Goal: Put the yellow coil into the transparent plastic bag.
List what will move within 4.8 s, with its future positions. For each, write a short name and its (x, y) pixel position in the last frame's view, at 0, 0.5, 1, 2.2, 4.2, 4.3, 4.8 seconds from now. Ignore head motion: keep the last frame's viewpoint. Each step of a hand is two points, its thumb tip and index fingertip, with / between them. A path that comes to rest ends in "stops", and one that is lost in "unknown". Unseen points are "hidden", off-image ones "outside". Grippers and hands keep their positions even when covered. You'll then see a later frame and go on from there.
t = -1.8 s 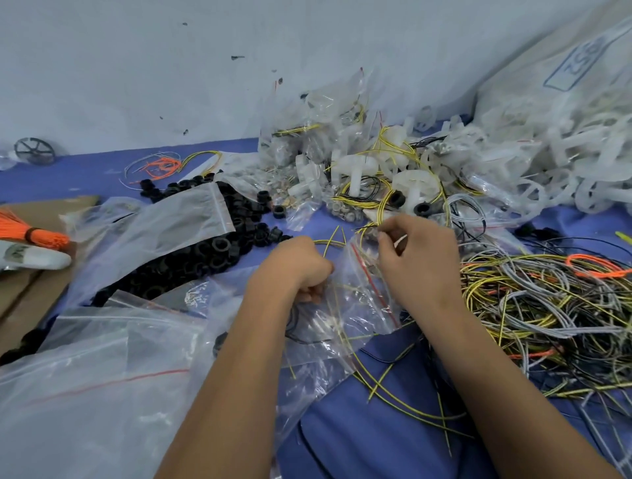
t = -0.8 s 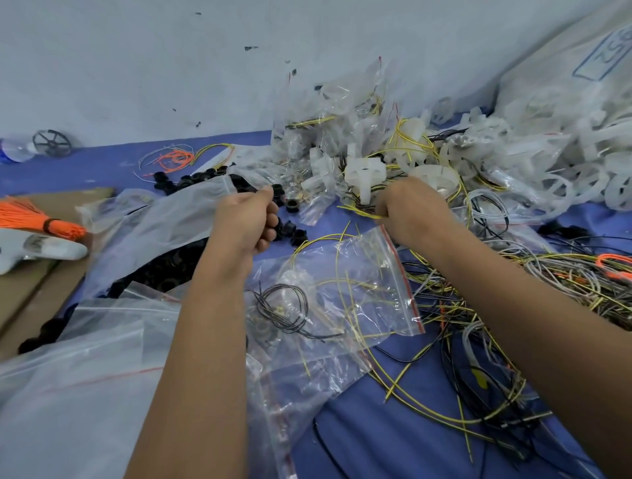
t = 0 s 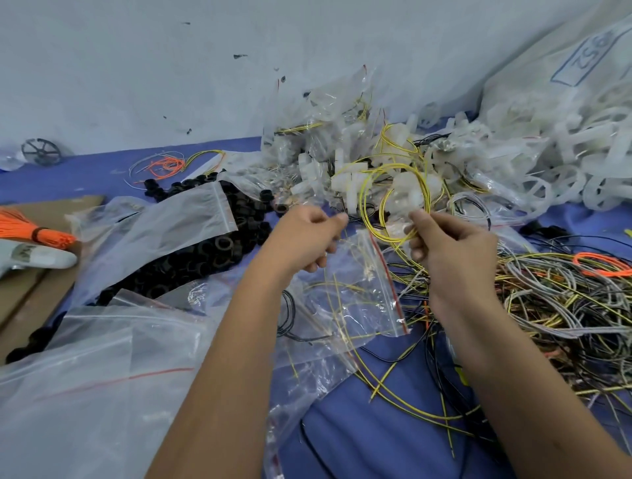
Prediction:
transparent zip bag with red seal: (318, 296) (315, 306) (310, 299) (322, 314) (296, 309) (297, 309) (293, 298)
yellow wire coil: (394, 202) (399, 212) (365, 272) (339, 321) hidden (327, 307) (327, 307)
left hand: (342, 213)/(334, 240) (354, 243)/(349, 251) (326, 228)/(325, 237) (401, 252)/(397, 258) (265, 257)/(265, 261) (261, 257)/(261, 262) (364, 203)/(368, 237)
right hand: (416, 213)/(410, 220) (429, 217)/(426, 218) (387, 254)/(384, 256) (361, 298)/(369, 281) unknown

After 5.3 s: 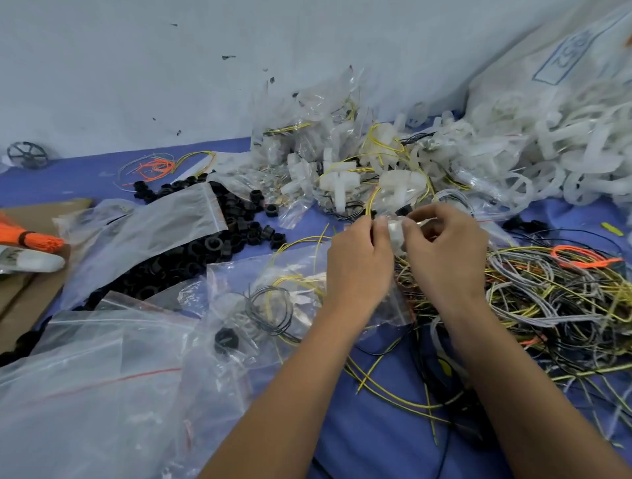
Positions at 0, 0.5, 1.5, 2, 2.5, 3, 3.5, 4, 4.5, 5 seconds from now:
transparent zip bag with red seal: (301, 296) (304, 289) (304, 292) (313, 304) (318, 303) (305, 296) (303, 297) (307, 303) (310, 303) (304, 298)
grey wire coil: (454, 202) (459, 209) (476, 212) (426, 228) (370, 240) (400, 188) (407, 222) (375, 248) (387, 243) (378, 250)
left hand: (379, 216)/(376, 247) (400, 224)/(389, 258) (396, 236)/(391, 259) (380, 200)/(399, 223) (351, 208)/(348, 213) (400, 208)/(395, 216) (370, 246)/(362, 238) (347, 226)/(340, 226) (370, 233)/(370, 229) (328, 243)/(327, 237)
right hand: (407, 215)/(407, 220) (476, 206)/(465, 192) (480, 185)/(481, 184) (427, 205)/(430, 202) (389, 215)/(391, 212) (415, 211)/(418, 213) (437, 210)/(441, 216) (391, 235)/(395, 238) (397, 224)/(400, 228) (400, 231)/(405, 234)

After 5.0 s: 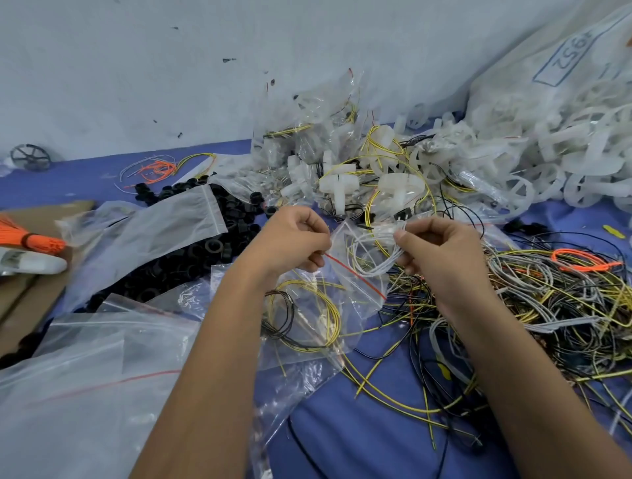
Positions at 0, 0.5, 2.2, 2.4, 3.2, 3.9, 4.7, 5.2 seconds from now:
transparent zip bag with red seal: (301, 301) (297, 305) (297, 315) (297, 315) (304, 312) (305, 299) (310, 297) (309, 308)
grey wire coil: (374, 253) (341, 310) (308, 330) (308, 328) (311, 317) stops
left hand: (325, 245)/(324, 240) (350, 243)/(353, 238) (240, 271)/(245, 266) (226, 278)/(231, 272) (289, 273)/(291, 271) (266, 245)/(266, 250) (287, 191)/(297, 215) (351, 232)/(348, 249)
right hand: (397, 234)/(402, 237) (358, 281)/(357, 283) (318, 308)/(319, 300) unknown

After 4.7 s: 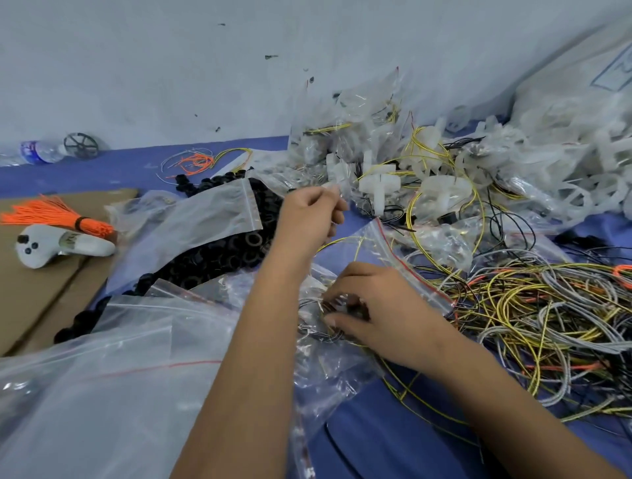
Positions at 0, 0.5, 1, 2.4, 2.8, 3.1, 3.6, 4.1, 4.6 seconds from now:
transparent zip bag with red seal: (351, 296) (346, 307) (340, 307) (343, 310) (353, 308) (345, 311) (340, 310) (336, 320) (337, 314)
white plastic spoked wheel: (379, 185) (379, 185) (383, 191) (453, 219) (447, 224) (428, 228) (406, 258) (406, 239) (394, 267)
left hand: (333, 188)/(343, 213) (393, 233)/(388, 250) (408, 240)/(397, 243) (390, 222)/(375, 205) (389, 260)/(415, 256) (381, 266)/(390, 262) (356, 260)/(364, 253) (355, 278)/(365, 279) (366, 261)/(372, 252)
right hand: (326, 316)/(325, 303) (436, 172)/(427, 172) (394, 192)/(385, 174) (493, 202)/(478, 218) (476, 210)/(463, 215) (446, 221)/(443, 220) (414, 253)/(418, 240) (425, 227)/(399, 244) (404, 256)/(397, 266)

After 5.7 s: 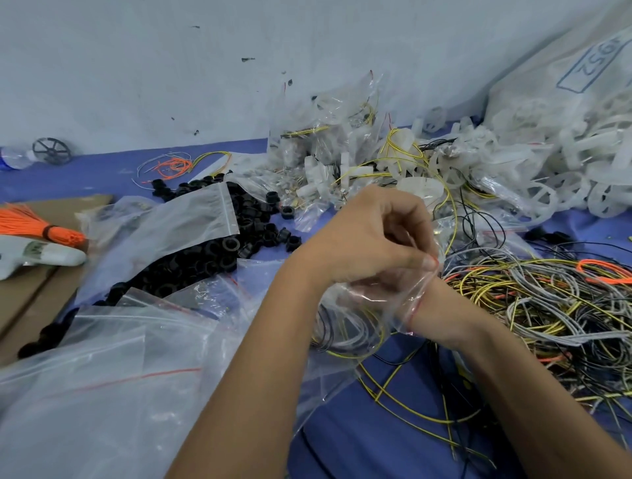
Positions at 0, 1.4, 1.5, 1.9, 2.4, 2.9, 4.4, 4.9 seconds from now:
transparent zip bag with red seal: (336, 316) (329, 301) (330, 299) (323, 304) (319, 306) (317, 309) (328, 314) (337, 319)
white plastic spoked wheel: (341, 296) hidden hidden hidden hidden (291, 307) (291, 307) (299, 315)
white plastic spoked wheel: (421, 192) (421, 192) (421, 192) (423, 192) (426, 193) (399, 220) (364, 276) (332, 304)
left hand: (422, 267)/(420, 251) (377, 204)/(380, 212) (388, 219)/(397, 224) (359, 252)/(397, 260) (364, 260)/(372, 256) (349, 244)/(361, 239) (398, 245)/(405, 241) (408, 252)/(413, 246)
right hand: (354, 302)/(350, 300) (415, 223)/(400, 231) (420, 207)/(407, 211) (426, 196)/(409, 158) (421, 199)/(424, 188) (406, 227)/(410, 233) (358, 285)/(352, 281) (368, 254)/(345, 254)

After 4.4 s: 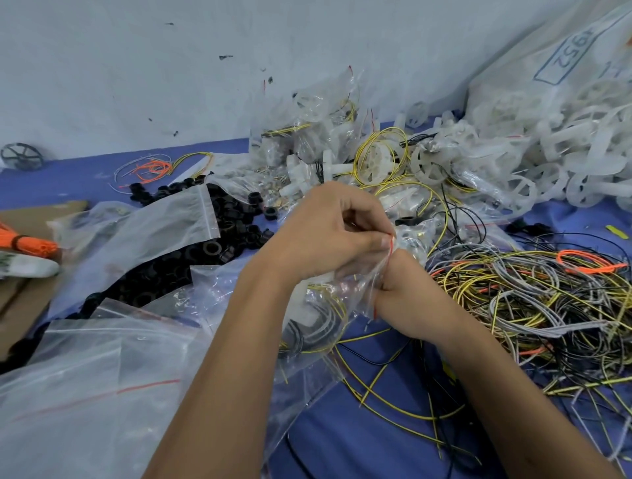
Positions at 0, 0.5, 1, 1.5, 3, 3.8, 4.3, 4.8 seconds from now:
transparent zip bag with red seal: (311, 316) (321, 320) (303, 314) (316, 314) (352, 335) (350, 355) (334, 359) (341, 364)
yellow wire coil: (318, 318) (318, 318) (321, 325) (330, 324) (370, 315) (368, 340) (339, 349) (343, 349)
grey wire coil: (316, 321) (316, 321) (317, 330) (329, 329) hidden hidden hidden hidden
white plastic spoked wheel: (298, 311) (294, 318) (291, 325) (307, 326) (374, 362) (370, 375) (357, 347) (359, 346)
white plastic spoked wheel: (346, 277) (314, 305) (298, 288) (298, 288) (320, 355) (322, 355) (307, 348) (311, 342)
left hand: (380, 243)/(386, 238) (390, 249)/(395, 244) (336, 218)/(331, 222) (328, 259)/(319, 262) (298, 249)/(294, 250) (272, 284)/(274, 265) (241, 301)/(243, 282) (322, 236)/(306, 232)
right hand: (341, 285)/(334, 282) (350, 253)/(327, 254) (381, 216)/(349, 250) (384, 221)/(378, 239) (354, 247)/(340, 278) (381, 236)/(390, 235) (396, 235)/(402, 223) (362, 264)/(365, 250)

